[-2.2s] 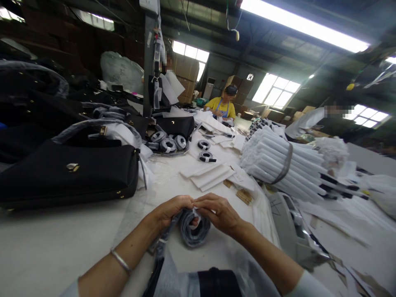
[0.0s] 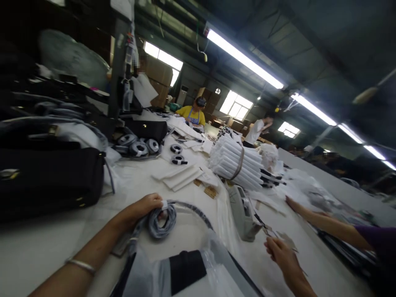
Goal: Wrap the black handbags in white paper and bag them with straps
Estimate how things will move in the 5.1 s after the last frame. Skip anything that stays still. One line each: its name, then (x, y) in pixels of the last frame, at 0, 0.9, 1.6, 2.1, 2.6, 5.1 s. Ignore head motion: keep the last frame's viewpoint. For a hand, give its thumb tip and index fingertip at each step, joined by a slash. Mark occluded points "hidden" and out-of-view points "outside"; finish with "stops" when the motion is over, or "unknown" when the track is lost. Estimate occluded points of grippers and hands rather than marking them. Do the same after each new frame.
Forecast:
paper-wrapped black handbag: (186, 272) (186, 272) (186, 272) (186, 272) (186, 272) (310, 232)
coiled strap in plastic: (161, 220) (162, 221) (160, 223) (160, 223) (164, 218) (335, 194)
right hand: (269, 240)/(269, 246) (167, 214)/(176, 213) (170, 213)/(162, 206) (168, 214)/(160, 210) (187, 215)/(185, 196) outside/(386, 283)

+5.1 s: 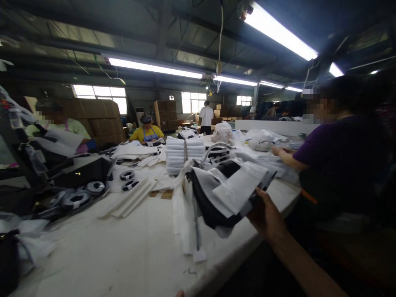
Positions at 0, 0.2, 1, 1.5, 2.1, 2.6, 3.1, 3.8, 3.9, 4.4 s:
paper-wrapped black handbag: (228, 188) (256, 187) hidden hidden (209, 212) stops
black handbag with gold clasp: (9, 260) (9, 260) (9, 260) outside outside outside outside outside outside outside
small white clasp cover: outside outside outside outside outside outside outside outside (67, 285) outside
right hand: (260, 197)/(258, 197) (274, 196)/(276, 196) unknown

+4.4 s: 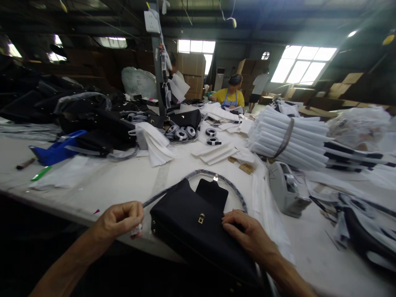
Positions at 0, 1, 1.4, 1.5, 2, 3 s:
black handbag with gold clasp: (199, 229) (199, 229) (201, 230) (201, 232) (208, 213) (204, 208)
left hand: (146, 227)/(132, 238) (192, 253)/(197, 237) (193, 258)/(198, 237) (192, 258)/(200, 234) (203, 230)/(206, 232) (188, 244)/(206, 236)
right hand: (231, 234)/(229, 237) (209, 225)/(205, 225) (206, 227)/(208, 231) (206, 230)/(208, 232) (237, 249)/(224, 222) (214, 256)/(206, 212)

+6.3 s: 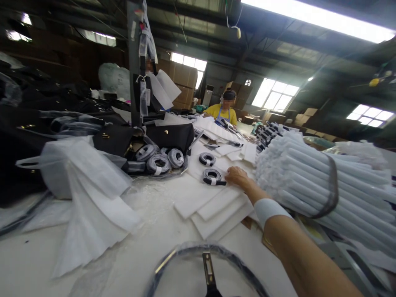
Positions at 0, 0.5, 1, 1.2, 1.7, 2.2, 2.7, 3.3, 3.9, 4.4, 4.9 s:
black handbag with gold clasp: (212, 289) (212, 289) outside outside outside outside outside outside outside outside outside
white wrapping paper sheet: (238, 169) (250, 151) (232, 228) hidden hidden hidden hidden outside outside outside outside
right hand: (232, 185)/(234, 183) (244, 171)/(245, 173) (353, 253)/(300, 215) unknown

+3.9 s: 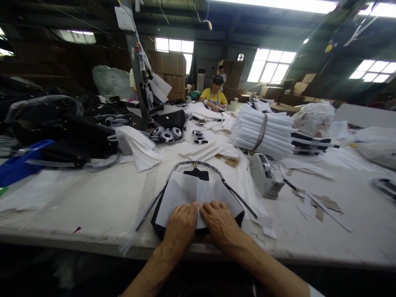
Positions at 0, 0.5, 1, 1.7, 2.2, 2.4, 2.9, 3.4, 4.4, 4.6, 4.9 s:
white wrapping paper sheet: (196, 198) (196, 197) (190, 197) (196, 203) (196, 206) (197, 206) (198, 206) (198, 205) (197, 210) (196, 211) (195, 215)
left hand: (197, 220)/(203, 213) (202, 223)/(208, 217) (206, 228)/(212, 220) (196, 205)/(198, 205) (199, 206)/(196, 196) (202, 206)/(196, 198) (199, 199)/(192, 198) (197, 194)/(191, 196) (190, 194)/(192, 196) (181, 194)/(187, 187) (179, 195)/(187, 187)
right hand: (208, 246)/(204, 220) (207, 242)/(205, 223) (206, 210)/(208, 213) (204, 212)/(201, 203) (200, 207)/(201, 200) (205, 208)/(202, 200) (202, 197)/(207, 197) (203, 191)/(211, 197) (208, 192)/(205, 188) (209, 199)/(203, 193) (206, 209)/(196, 207)

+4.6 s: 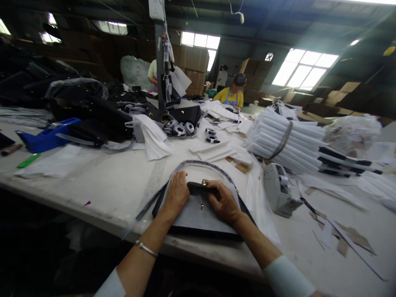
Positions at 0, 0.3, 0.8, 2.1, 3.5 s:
white wrapping paper sheet: (199, 210) (198, 214) (200, 218) (197, 219) (194, 210)
left hand: (187, 190)/(194, 184) (184, 190)/(193, 183) (195, 199)/(203, 204) (195, 197)/(202, 203) (205, 244)/(213, 228)
right hand: (214, 201)/(210, 194) (210, 210)/(201, 206) (212, 212)/(202, 213) (205, 228)/(205, 217) (207, 218)/(208, 223)

